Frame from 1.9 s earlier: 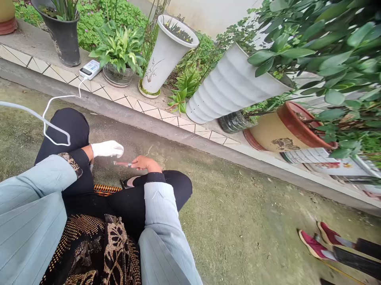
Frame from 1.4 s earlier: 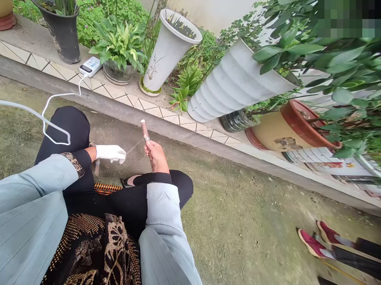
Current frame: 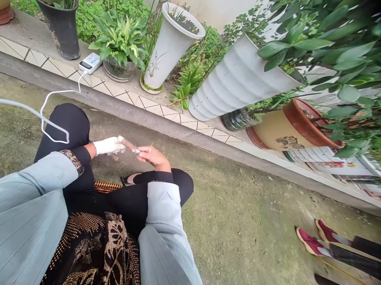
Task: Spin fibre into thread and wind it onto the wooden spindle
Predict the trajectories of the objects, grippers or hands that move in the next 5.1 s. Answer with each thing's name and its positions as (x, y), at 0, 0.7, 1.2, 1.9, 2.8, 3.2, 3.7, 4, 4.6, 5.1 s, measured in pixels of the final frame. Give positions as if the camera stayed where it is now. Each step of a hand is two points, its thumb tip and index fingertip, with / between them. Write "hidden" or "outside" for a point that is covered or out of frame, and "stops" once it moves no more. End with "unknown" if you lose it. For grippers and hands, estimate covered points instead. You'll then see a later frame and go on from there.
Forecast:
straight wooden spindle stick: (136, 150) (128, 167) (145, 140) (148, 138) (143, 141) (128, 166) (130, 170) (143, 140) (139, 155) (166, 122)
curved wooden stick wound with thread: hidden (104, 164) (112, 163) (121, 161) (112, 163) (111, 163) (111, 163) (112, 162) (114, 148) (122, 136)
thin fibre thread: hidden hidden (134, 145) (136, 141) (133, 144) (130, 153) (126, 163) (131, 158) (141, 144) (157, 127)
left hand: (125, 149)/(122, 152) (124, 153)/(121, 156) (126, 157)/(122, 161) (128, 155)/(123, 160) (127, 156)/(124, 160) (123, 160)/(119, 161) (124, 157)/(121, 160) (128, 151)/(125, 155) (141, 135)/(135, 137) (149, 132)/(144, 135)
right hand: (136, 156)/(131, 155) (130, 168)/(130, 169) (143, 138)/(139, 143) (147, 138)/(144, 139) (141, 142)/(139, 145) (131, 167)/(132, 169) (133, 173)/(135, 172) (141, 143)/(140, 146) (144, 156)/(143, 158) (164, 125)/(164, 129)

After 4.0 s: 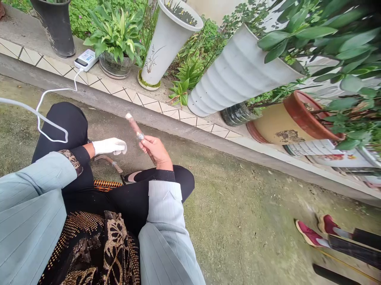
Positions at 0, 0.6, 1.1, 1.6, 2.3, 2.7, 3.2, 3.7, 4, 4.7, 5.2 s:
straight wooden spindle stick: (141, 138) (138, 153) (164, 119) (186, 112) (194, 114) (193, 115) (160, 148) (167, 119) (167, 117) (172, 116) (171, 117)
curved wooden stick wound with thread: (111, 161) (113, 145) (122, 132) (127, 126) (131, 136) stops
thin fibre thread: (130, 156) (139, 142) (156, 124) (168, 112) (174, 115) (174, 118) (157, 138) (163, 132) (163, 132) (165, 128) (164, 128)
left hand: (127, 149)/(124, 154) (139, 132)/(134, 135) (147, 129)/(143, 133) (156, 117)/(152, 124) (160, 120)/(157, 125) (158, 127)/(156, 130) (153, 130)/(153, 133) (158, 124)/(154, 129) (159, 124)/(157, 127) (161, 120)/(161, 120) (161, 116)/(160, 121)
right hand: (140, 141)/(138, 144) (143, 154)/(142, 156) (163, 123)/(162, 126) (184, 111)/(179, 115) (193, 112)/(186, 115) (192, 114)/(186, 117) (164, 149)/(163, 152) (166, 123)/(163, 126) (166, 121)/(164, 125) (171, 115)/(167, 121) (170, 116)/(167, 122)

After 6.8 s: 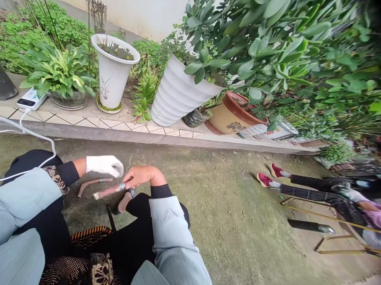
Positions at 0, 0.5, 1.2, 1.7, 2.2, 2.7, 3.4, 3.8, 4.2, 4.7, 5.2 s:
straight wooden spindle stick: (122, 186) (135, 160) (138, 153) (128, 154) (119, 184) (140, 151) (135, 150) (136, 146) (134, 158) (136, 145) (121, 170)
curved wooden stick wound with thread: (94, 181) (86, 180) (84, 179) (82, 179) (83, 177) (85, 182) (97, 188) (87, 183) (79, 177) (98, 163) (96, 160)
thin fibre thread: (119, 180) (128, 165) (124, 161) (118, 162) (113, 171) (127, 159) (124, 157) (124, 157) (121, 160) (131, 154) (118, 159)
right hand: (129, 188)/(126, 189) (135, 164)/(136, 165) (136, 156)/(136, 159) (127, 161)/(125, 163) (124, 189)/(126, 190) (139, 155)/(139, 156) (131, 153)/(132, 157) (134, 149)/(134, 153) (131, 162)/(127, 162) (137, 145)/(133, 148) (124, 173)/(124, 174)

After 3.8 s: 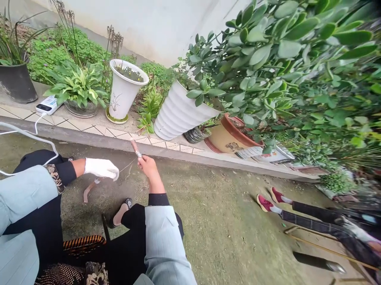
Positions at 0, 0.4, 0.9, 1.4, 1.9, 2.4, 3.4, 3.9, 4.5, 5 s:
straight wooden spindle stick: (140, 156) (139, 166) (141, 154) (124, 177) (138, 160) (151, 150) (138, 158) (144, 153) (149, 153) (120, 181)
curved wooden stick wound with thread: (92, 186) (87, 179) (101, 169) (101, 167) (99, 172) (100, 176) (103, 167) stops
thin fibre thread: (128, 165) (126, 167) (135, 162) (122, 166) (131, 165) (135, 156) (131, 165) (130, 156) (134, 151) (121, 170)
left hand: (115, 178)/(113, 182) (118, 151)/(117, 156) (114, 157)/(110, 160) (121, 159)/(118, 162) (123, 166)/(119, 170) (120, 167)/(117, 171) (118, 159)/(115, 163) (120, 164)/(115, 168) (123, 159)/(119, 163) (121, 162)/(117, 165)
right hand: (138, 158)/(137, 162) (136, 169)/(132, 170) (142, 155)/(138, 157) (127, 180)/(127, 181) (137, 164)/(137, 167) (149, 152)/(147, 154) (138, 162)/(137, 165) (144, 155)/(142, 157) (145, 152)/(141, 154) (122, 185)/(123, 187)

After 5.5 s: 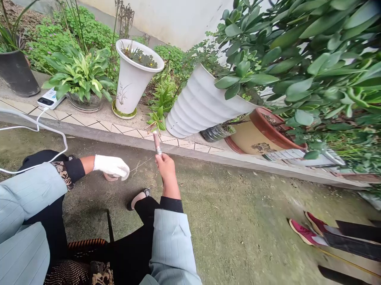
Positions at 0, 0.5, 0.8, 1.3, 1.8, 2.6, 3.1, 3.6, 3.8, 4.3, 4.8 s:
straight wooden spindle stick: (159, 152) (122, 188) (155, 154) (129, 182) (139, 174) (140, 175) (163, 156) (145, 162) (155, 152) (147, 164) (151, 159)
curved wooden stick wound with thread: (108, 177) (105, 172) (108, 176) (98, 177) stops
thin fibre thread: (141, 165) (125, 169) (140, 161) (128, 170) hidden hidden (145, 161) (140, 159) (139, 158) (136, 163) (134, 167)
left hand: (127, 176)/(122, 180) (125, 155)/(123, 159) (127, 174)/(123, 177) (128, 160)/(125, 164) (128, 166)/(125, 169) (128, 168)/(124, 172) (130, 174)/(126, 178) (124, 155)/(121, 160) (125, 172)/(121, 177) (124, 157)/(121, 161) (121, 175)/(116, 177)
right hand: (156, 155)/(155, 158) (126, 195)/(126, 194) (154, 157)/(152, 160) (132, 189)/(131, 189) (141, 177)/(142, 180) (141, 178)/(142, 180) (161, 154)/(158, 155) (143, 167)/(138, 166) (153, 151)/(150, 153) (145, 167)/(139, 165) (149, 163)/(148, 165)

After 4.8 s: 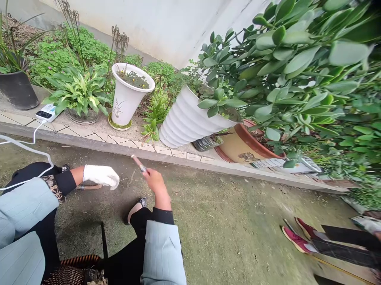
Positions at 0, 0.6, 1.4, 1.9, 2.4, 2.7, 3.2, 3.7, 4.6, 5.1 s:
straight wooden spindle stick: (145, 170) (148, 170) (143, 171) (154, 168) (131, 193) (138, 177) (131, 189) (143, 170) (141, 177) (155, 169)
thin fibre thread: (128, 179) (132, 180) (132, 179) (136, 170) (133, 178) (129, 184) (133, 177) (132, 177) (131, 183) (139, 170)
left hand: (115, 187)/(111, 190) (121, 191)/(118, 195) (119, 192)/(115, 195) (121, 182)/(116, 185) (121, 176)/(117, 180) (123, 172)/(118, 176) (122, 175)/(119, 178) (123, 187)/(120, 190) (122, 187)/(119, 189) (127, 184)/(123, 189)
right hand: (143, 174)/(142, 176) (146, 173)/(146, 175) (143, 176)/(143, 177) (153, 170)/(148, 169) (132, 196)/(132, 199) (137, 181)/(133, 181) (132, 194)/(133, 196) (141, 173)/(142, 177) (139, 180)/(140, 182) (153, 165)/(149, 166)

